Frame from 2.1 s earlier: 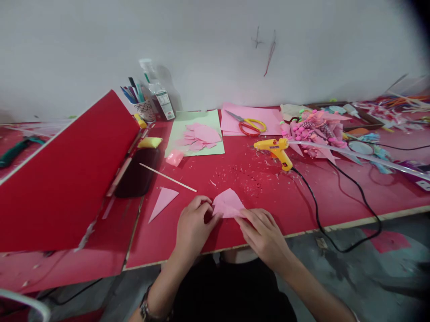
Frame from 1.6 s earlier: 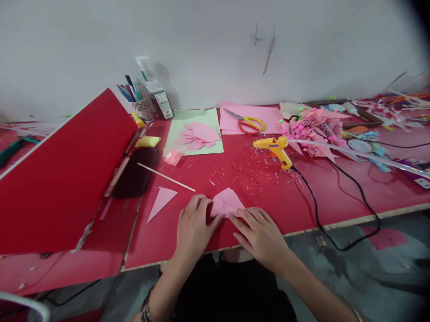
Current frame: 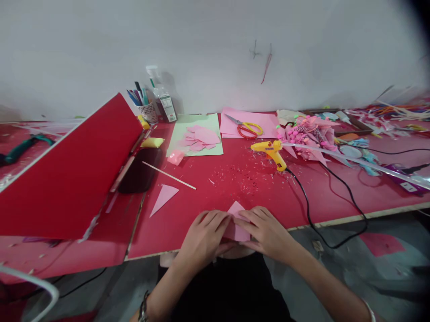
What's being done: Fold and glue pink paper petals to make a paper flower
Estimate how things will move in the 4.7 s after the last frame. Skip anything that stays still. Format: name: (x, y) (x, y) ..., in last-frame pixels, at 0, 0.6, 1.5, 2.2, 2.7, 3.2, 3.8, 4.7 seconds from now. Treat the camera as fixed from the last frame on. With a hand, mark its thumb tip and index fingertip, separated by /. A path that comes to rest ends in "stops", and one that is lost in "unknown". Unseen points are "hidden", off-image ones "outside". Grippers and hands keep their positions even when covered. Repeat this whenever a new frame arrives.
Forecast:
pink paper petal: (237, 221) (232, 214) (230, 218) (227, 218) (228, 217) stops
left hand: (233, 245)/(231, 219) (222, 226)/(221, 229) (205, 231)/(208, 224) (215, 232)/(216, 234) (214, 230)/(209, 238) (221, 222)/(211, 231) (210, 228)/(214, 220) (210, 230)/(216, 219)
right hand: (242, 241)/(234, 219) (234, 222)/(238, 224) (233, 217)/(238, 218) (231, 228)/(232, 226) (228, 219)/(240, 222) (228, 219)/(233, 218) (229, 218)/(235, 216) (247, 213)/(242, 209)

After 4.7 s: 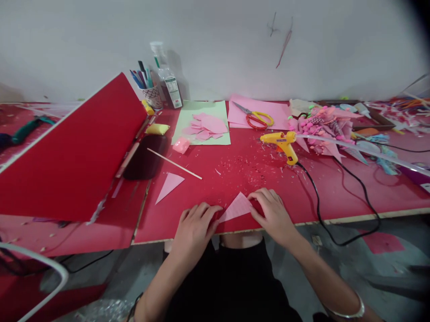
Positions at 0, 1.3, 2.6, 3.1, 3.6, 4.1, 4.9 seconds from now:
pink paper petal: (238, 207) (235, 189) (230, 171) stops
yellow hot glue gun: (282, 141) (285, 141) (251, 156) (251, 160) (252, 158) (255, 153) (259, 145)
left hand: (216, 219)/(222, 209) (239, 219)/(238, 193) (218, 175)/(230, 176) stops
right hand: (254, 206)/(249, 200) (295, 163)/(294, 158) (260, 166)/(258, 157) (262, 166)/(258, 160) (264, 163)/(262, 160) (267, 158)/(262, 152) (270, 151)/(268, 146)

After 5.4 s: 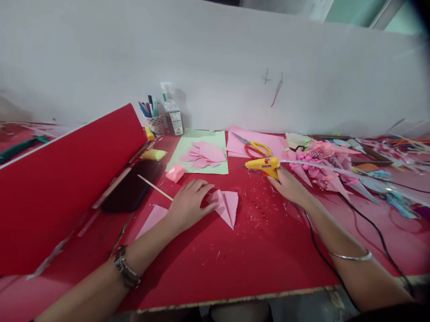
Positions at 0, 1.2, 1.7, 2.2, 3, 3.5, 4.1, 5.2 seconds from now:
pink paper petal: (226, 206) (230, 191) (226, 192) (228, 207) (229, 207) (231, 207) (232, 207) (235, 209)
left hand: (217, 204)/(216, 191) (219, 201)/(219, 200) (219, 196)/(214, 182) (224, 201)/(221, 185) (228, 208)/(226, 189) (226, 205)/(225, 188) (226, 202)/(229, 214) (227, 214)/(223, 219)
right hand: (270, 176)/(270, 171) (242, 209)/(240, 194) (248, 191)/(238, 194) (238, 212)/(234, 212) (235, 211)/(241, 213) (234, 218)/(228, 214) (232, 216)/(226, 215) (239, 206)/(238, 209)

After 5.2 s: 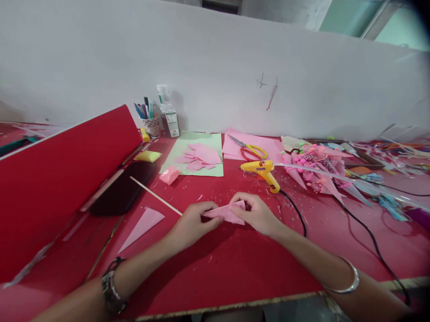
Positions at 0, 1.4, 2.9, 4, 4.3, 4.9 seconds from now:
pink paper petal: (228, 212) (225, 223) (225, 222) (226, 221) stops
left hand: (220, 217)/(216, 223) (218, 207)/(215, 214) (211, 203)/(212, 208) (211, 203)/(210, 209) (209, 203)/(207, 210) (210, 202)/(208, 206)
right hand: (232, 209)/(232, 212) (227, 219)/(229, 223) (231, 221)/(231, 221) (232, 220)/(231, 221) (232, 221)/(230, 221) (232, 217)/(230, 218)

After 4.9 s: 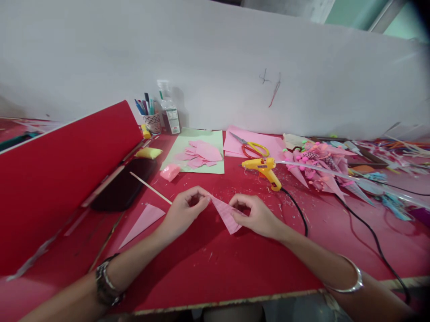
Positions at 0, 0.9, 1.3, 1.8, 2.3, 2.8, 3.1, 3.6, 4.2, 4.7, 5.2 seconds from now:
pink paper petal: (227, 216) (222, 208) (218, 211) (213, 205) (210, 199) (199, 188) (197, 189) (194, 188) (183, 179) (168, 167) (157, 159)
yellow hot glue gun: (263, 167) (263, 167) (263, 167) (261, 165) (299, 174) (300, 176) (304, 176) stops
red and yellow scissors: (249, 146) (249, 146) (249, 146) (249, 146) (249, 146) (249, 146) (239, 144) (244, 145) (252, 180) (249, 238) (238, 245)
left hand: (211, 198)/(209, 203) (222, 212)/(223, 214) (220, 215)/(217, 229) (219, 209)/(211, 227) (216, 204)/(212, 221) (205, 191)/(201, 210) (203, 190)/(199, 212) (200, 188)/(197, 211) (192, 183)/(194, 204) (192, 173)/(196, 201) (180, 165)/(194, 175)
right hand: (233, 214)/(231, 215) (228, 214)/(232, 218) (231, 217)/(232, 219) (266, 175)/(266, 166) (299, 183)/(297, 177) (297, 200)/(301, 202) (245, 152)/(246, 153) (240, 148)/(244, 146) (246, 184)/(249, 197) (233, 267)/(233, 239) (223, 280)/(232, 250)

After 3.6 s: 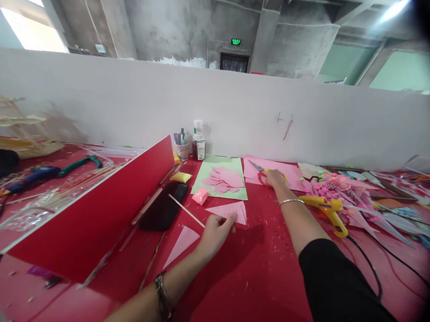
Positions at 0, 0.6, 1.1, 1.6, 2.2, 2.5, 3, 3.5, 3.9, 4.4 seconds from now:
pink paper petal: (230, 211) (229, 203) (235, 195) (230, 189) (235, 191) (234, 191) (240, 193) (231, 201) (237, 205) (237, 209)
red and yellow scissors: (263, 172) (286, 208) (294, 263) (285, 269) (288, 264) (289, 257) (295, 254) (287, 256) (286, 255) (285, 253)
left hand: (237, 212)/(233, 234) (239, 207)/(239, 226) (255, 201)/(256, 223) (249, 195)/(253, 203) (257, 195)/(260, 206) (258, 197)/(261, 208) (263, 199)/(265, 210) (259, 190)/(267, 192) (270, 190)/(275, 203) (270, 196)/(272, 206)
right hand: (261, 175)/(263, 172) (283, 211)/(284, 224) (283, 291)/(276, 264) (279, 301)/(277, 275) (284, 288)/(284, 277) (283, 285)/(284, 267) (289, 276)/(295, 271) (282, 276)/(289, 275) (280, 272)/(282, 270) (278, 266)/(286, 274)

